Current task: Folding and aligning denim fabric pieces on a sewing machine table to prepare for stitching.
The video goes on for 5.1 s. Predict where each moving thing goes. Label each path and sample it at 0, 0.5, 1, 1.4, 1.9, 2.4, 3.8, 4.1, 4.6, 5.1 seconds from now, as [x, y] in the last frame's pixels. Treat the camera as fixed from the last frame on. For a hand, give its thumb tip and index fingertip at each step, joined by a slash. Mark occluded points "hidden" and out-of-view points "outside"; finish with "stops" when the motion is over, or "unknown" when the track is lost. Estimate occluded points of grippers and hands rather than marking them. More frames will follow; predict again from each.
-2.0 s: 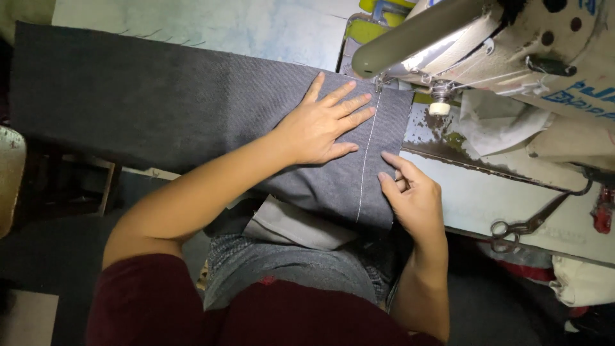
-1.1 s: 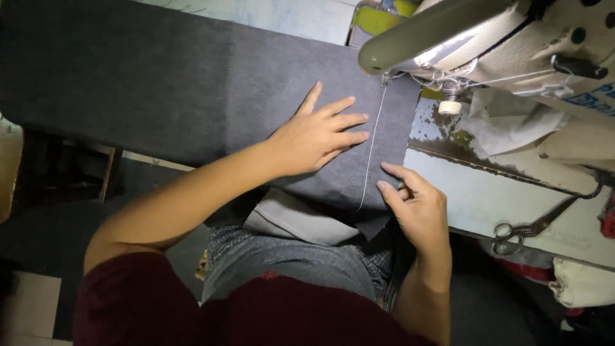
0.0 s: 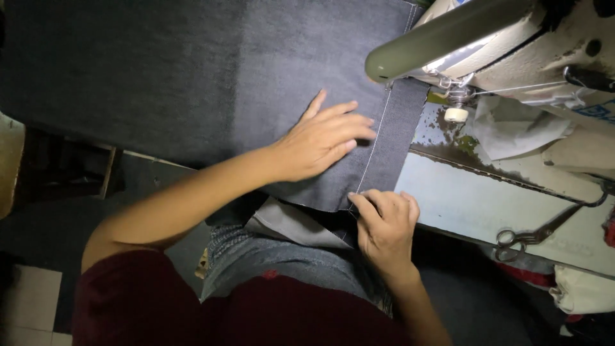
dark denim panel with pale underside: [211, 82] [209, 70] [208, 60] [206, 53] [205, 47] [202, 40] [151, 61] [151, 61] [328, 32] [333, 26]
dark denim panel: [298, 226] [299, 217] [317, 209] [321, 194] [335, 176] [344, 158] [273, 187] [229, 132] [234, 114] [231, 107]
left hand: [353, 145]/[370, 139] [354, 122]/[371, 123] [351, 102]/[374, 102] [339, 109]/[370, 116] [345, 86]/[376, 94] [353, 64]/[365, 72] [326, 71]/[324, 80] [367, 155]/[379, 122] [372, 150]/[384, 105] [357, 134]/[370, 124]
right hand: [364, 209]/[353, 197] [386, 185]/[366, 168] [397, 165]/[376, 142] [405, 144]/[386, 119] [412, 113]/[393, 91] [434, 97]/[409, 76] [362, 246]/[348, 244] [372, 200]/[373, 202] [408, 112]/[389, 97] [351, 188]/[360, 182]

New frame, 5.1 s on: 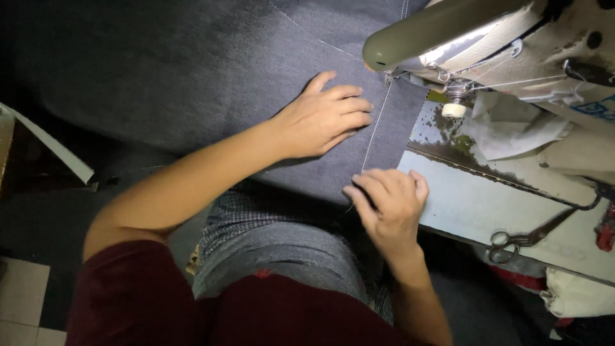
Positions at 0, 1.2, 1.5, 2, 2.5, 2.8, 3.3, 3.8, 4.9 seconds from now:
dark denim panel with pale underside: [332, 19] [388, 6] hidden hidden hidden hidden hidden hidden hidden
dark denim panel: [226, 101] [219, 94] [213, 79] [207, 67] [203, 43] [193, 42] [175, 38] [168, 60] [169, 73]
metal tailor scissors: [526, 239] [526, 239] [526, 239] [526, 239] [526, 239] [526, 239] [525, 240] [523, 239] [369, 139]
left hand: [353, 131]/[367, 121] [347, 165]/[359, 152] [352, 132]/[365, 123] [335, 140]/[356, 145] [339, 93]/[364, 104] [353, 62]/[372, 73] [336, 11]/outside [332, 39]/outside [321, 83]/[285, 24]
right hand: [347, 186]/[356, 180] [349, 197]/[353, 187] [370, 177]/[359, 166] [385, 170]/[366, 151] [400, 133]/[377, 114] [417, 129]/[402, 101] [509, 242]/[523, 242] [499, 254]/[510, 254] [390, 155]/[364, 174]

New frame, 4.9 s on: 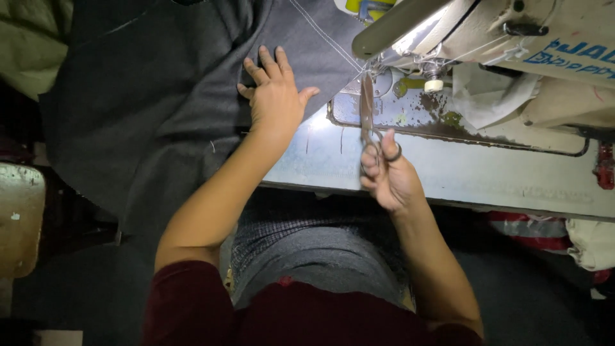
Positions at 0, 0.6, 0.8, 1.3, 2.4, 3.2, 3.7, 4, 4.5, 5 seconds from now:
dark denim panel with pale underside: hidden [229, 3] [221, 19] [211, 98] [258, 83] [273, 101] [284, 113] [279, 116] [303, 118] [304, 137]
dark denim panel: [192, 106] [205, 113] [204, 134] [247, 222] [255, 159] [282, 175] [278, 208] [272, 216] [274, 199] [279, 220]
metal tailor scissors: [369, 130] [499, 168] [496, 155] [498, 167] stops
left hand: [319, 90]/[280, 48] [243, 196]/[282, 147] [248, 206]/[290, 173] [287, 300]/[340, 286] unknown
right hand: [391, 133]/[373, 155] [480, 193]/[496, 198] [467, 188]/[470, 184] [346, 109]/[330, 104] [358, 111]/[344, 109] [294, 213]/[285, 215] [353, 177]/[351, 151] [327, 157]/[303, 148] [368, 175]/[374, 149] [350, 191]/[348, 197]

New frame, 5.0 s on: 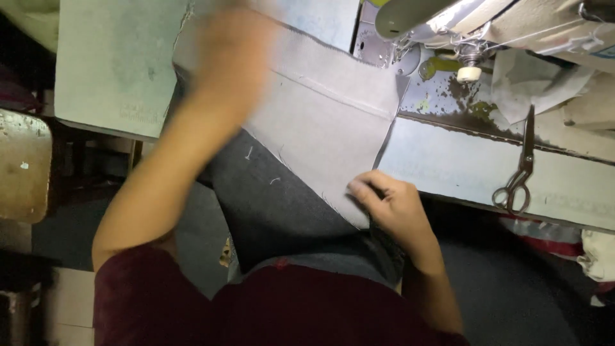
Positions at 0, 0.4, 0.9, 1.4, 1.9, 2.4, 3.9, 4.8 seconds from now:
dark denim panel with pale underside: [307, 120] [294, 86] [287, 87] [304, 119] [307, 123] [269, 93] [271, 74] [274, 91]
dark denim panel: [274, 207] [291, 206] [296, 205] [288, 196] [286, 196] [284, 203] [295, 188] [298, 184]
left hand: [255, 56]/[274, 24] [380, 87]/[395, 74] [376, 105]/[374, 104] [370, 97]/[374, 58] [363, 94]/[372, 47] [360, 89]/[365, 95] [387, 105]/[384, 105] [386, 115]/[384, 112]
right hand: [352, 185]/[350, 190] [372, 155]/[375, 145] [402, 106]/[415, 90] [394, 101]/[411, 78] [396, 104]/[393, 95] [400, 99]/[396, 98] [402, 103]/[398, 111] [400, 112]/[400, 119]

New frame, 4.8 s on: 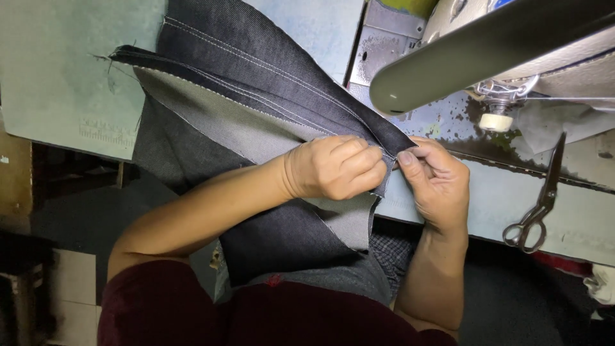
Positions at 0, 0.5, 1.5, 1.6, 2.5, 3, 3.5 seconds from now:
dark denim panel with pale underside: [250, 125] [256, 128] [283, 117] [283, 116] [274, 113] [283, 132] [282, 133]
dark denim panel: [279, 231] [279, 234] [267, 243] [267, 242] [263, 235] [262, 238] [254, 237]
left hand: [384, 174]/[383, 162] [379, 162]/[381, 160] [387, 101]/[381, 87] [387, 96]/[385, 89] [379, 75]/[381, 59] [357, 83]/[353, 55] [308, 59]/[304, 36]
right hand: [404, 151]/[403, 157] [391, 158]/[392, 150] [395, 146]/[399, 131] [395, 146]/[400, 132] [387, 132]/[387, 119] stops

